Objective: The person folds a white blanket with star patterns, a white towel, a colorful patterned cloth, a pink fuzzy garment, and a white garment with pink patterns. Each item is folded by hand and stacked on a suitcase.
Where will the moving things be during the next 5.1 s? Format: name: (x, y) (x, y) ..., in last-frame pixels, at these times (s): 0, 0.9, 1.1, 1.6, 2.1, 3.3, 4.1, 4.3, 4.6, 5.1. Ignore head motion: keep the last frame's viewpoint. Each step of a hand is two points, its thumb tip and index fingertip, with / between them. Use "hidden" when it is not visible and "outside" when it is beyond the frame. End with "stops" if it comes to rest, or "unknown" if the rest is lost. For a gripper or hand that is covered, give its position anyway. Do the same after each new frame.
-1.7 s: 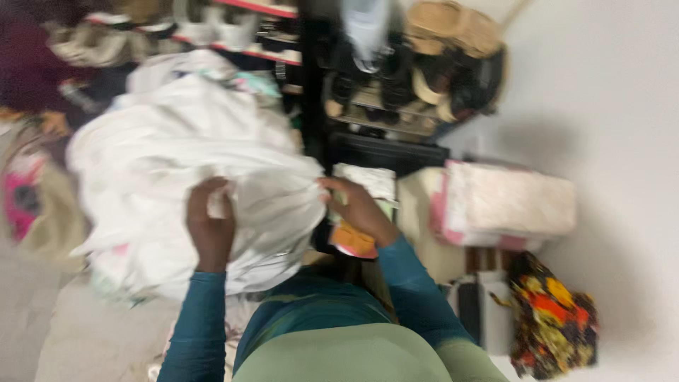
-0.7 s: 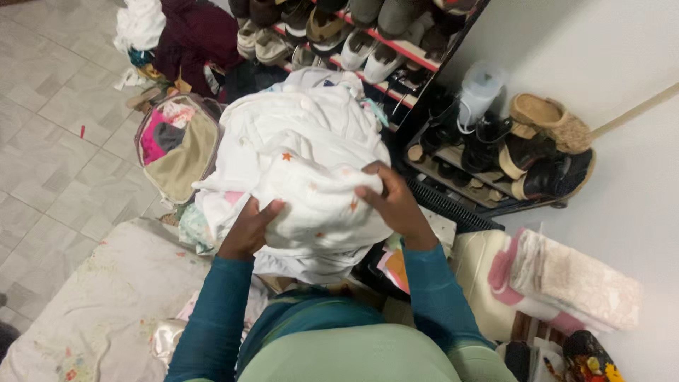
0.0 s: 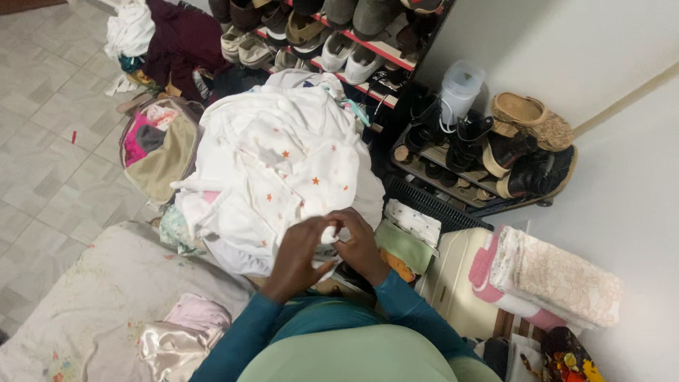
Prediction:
white blanket with orange stars: (297, 184) (292, 173) (285, 80) (304, 178) (293, 188) (281, 136) (292, 185) (280, 176) (268, 169) (290, 172)
left hand: (323, 255)/(318, 219) (211, 119)/(199, 108) (160, 84)/(162, 85) (247, 257)/(254, 246) (224, 265)/(225, 253) (208, 158)/(212, 149) (342, 204)/(336, 171) (321, 190)/(323, 172) (286, 171)/(292, 174) (304, 179)/(300, 169)
right hand: (335, 235)/(328, 215) (410, 102)/(393, 90) (459, 92)/(443, 80) (384, 237)/(375, 231) (407, 230)/(397, 231) (387, 161)/(378, 151) (363, 183)/(364, 184) (329, 185)/(340, 166) (299, 191)/(306, 168) (331, 177)/(332, 169)

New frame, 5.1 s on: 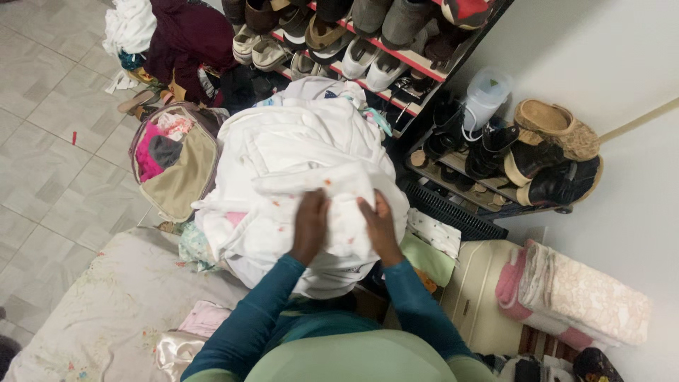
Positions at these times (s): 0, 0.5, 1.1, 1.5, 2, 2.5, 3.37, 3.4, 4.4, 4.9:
white blanket with orange stars: (324, 207) (312, 214) (456, 252) (640, 299) (625, 297) (624, 296) (629, 313) stops
plain white towel: (299, 145) (299, 145) (299, 145) (299, 145) (299, 145) (299, 145) (316, 177) (312, 178) (382, 258) (466, 345)
left hand: (328, 200)/(321, 187) (283, 201)/(289, 194) (404, 250)/(405, 240) (559, 277)/(562, 268) (570, 270)/(568, 267) (565, 305)/(583, 289) (283, 219)/(276, 202) (285, 220)/(275, 200) (237, 258)/(232, 253) (309, 316)/(310, 293)
right hand: (358, 198)/(356, 188) (325, 210)/(339, 184) (456, 258)/(456, 238) (629, 313)/(637, 314) (607, 312)/(616, 316) (581, 289)/(609, 295) (350, 186)/(359, 178) (351, 187)/(360, 179) (531, 220)/(515, 197) (484, 241)/(473, 210)

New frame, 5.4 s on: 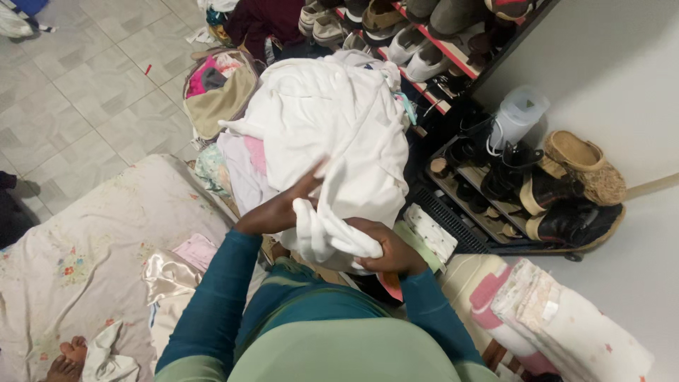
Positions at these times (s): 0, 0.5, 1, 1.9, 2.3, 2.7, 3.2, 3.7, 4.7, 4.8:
plain white towel: (334, 170) (311, 191) (173, 236) outside (97, 209) (178, 215) (212, 216) (141, 267) (159, 225) (187, 131)
left hand: (320, 215)/(326, 169) (252, 231)/(261, 210) (90, 251)/(80, 223) outside outside (72, 259)/(97, 228) (89, 234)/(99, 222) (92, 179)/(66, 163) outside (54, 181)/(46, 170)
right hand: (359, 261)/(342, 225) (379, 228)/(374, 191) (225, 231)/(223, 210) (144, 239)/(133, 232) (250, 168)/(251, 150) (304, 159)/(306, 142) (336, 157)/(359, 165) (200, 368)/(252, 324) (365, 202)/(372, 173) (352, 209)/(361, 180)

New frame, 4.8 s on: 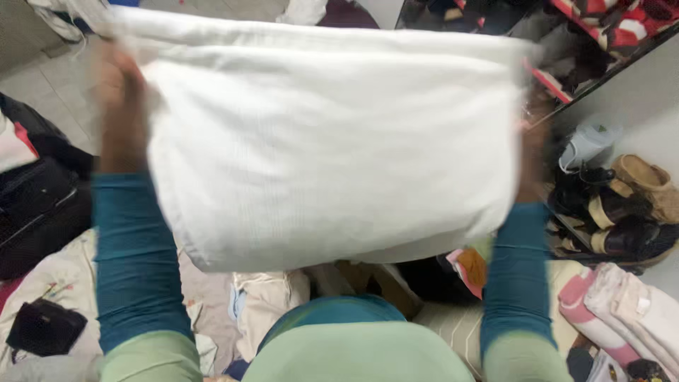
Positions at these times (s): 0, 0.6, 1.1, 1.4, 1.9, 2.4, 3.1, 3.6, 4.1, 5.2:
plain white towel: (334, 143) (302, 193) (310, 193) (289, 166) (288, 193) (299, 225) (266, 205) (254, 211) (274, 215) (280, 188)
left hand: (207, 176)/(200, 165) (222, 212)/(216, 203) (200, 181)/(197, 186) (136, 204)/(144, 165) (103, 168)/(136, 153) (197, 224)/(202, 208) (178, 192)/(175, 182) (217, 179)/(219, 171) (128, 207)/(115, 198) (148, 169)/(134, 164)
right hand: (477, 226)/(480, 201) (426, 218)/(426, 205) (439, 179)/(443, 168) (455, 177)/(458, 188) (474, 180)/(461, 172) (453, 195)/(461, 183) (429, 200)/(433, 193) (359, 227)/(349, 228) (418, 176)/(414, 170) (450, 182)/(449, 171)

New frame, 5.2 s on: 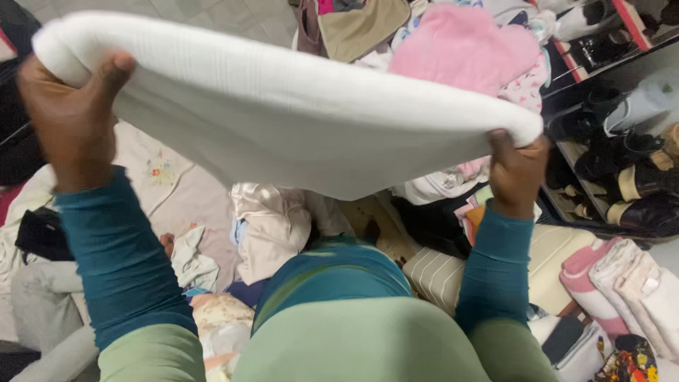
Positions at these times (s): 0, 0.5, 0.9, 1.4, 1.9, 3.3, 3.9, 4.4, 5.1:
plain white towel: (292, 117) (310, 148) (445, 106) outside (448, 152) (441, 87) (437, 105) (478, 72) (461, 88)
left hand: (132, 72)/(115, 64) (115, 120)/(99, 107) outside outside (310, 176)/(320, 170) (362, 112)/(337, 88) (351, 137)/(354, 107) (391, 43)/(387, 14) outside
right hand: (494, 133)/(495, 120) (562, 200)/(581, 167) outside outside (523, 294)/(524, 284) (470, 168)/(499, 148) (461, 185)/(486, 166) (542, 163)/(569, 149) (559, 113)/(568, 109)

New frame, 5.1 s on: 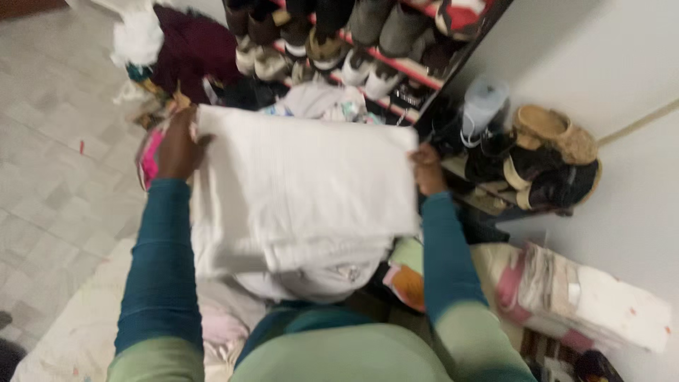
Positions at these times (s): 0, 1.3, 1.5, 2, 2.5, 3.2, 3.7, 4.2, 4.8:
plain white towel: (302, 186) (297, 192) (301, 190) (302, 191) (275, 187) (258, 183) (260, 194) (260, 199) (292, 200)
left hand: (225, 127)/(207, 100) (276, 219)/(273, 199) (367, 207)/(362, 177) (344, 213)/(344, 183) (284, 148)/(302, 147) (258, 132)/(248, 127) (267, 146)/(242, 141) (295, 233)/(267, 190) (323, 227)/(326, 182)
right hand: (404, 149)/(412, 140) (380, 215)/(376, 212) (387, 208)/(376, 212) (372, 213)/(374, 200) (291, 212)/(301, 172) (265, 167)/(274, 136) (261, 286)/(248, 284) (307, 232)/(327, 200) (374, 196)/(370, 194)

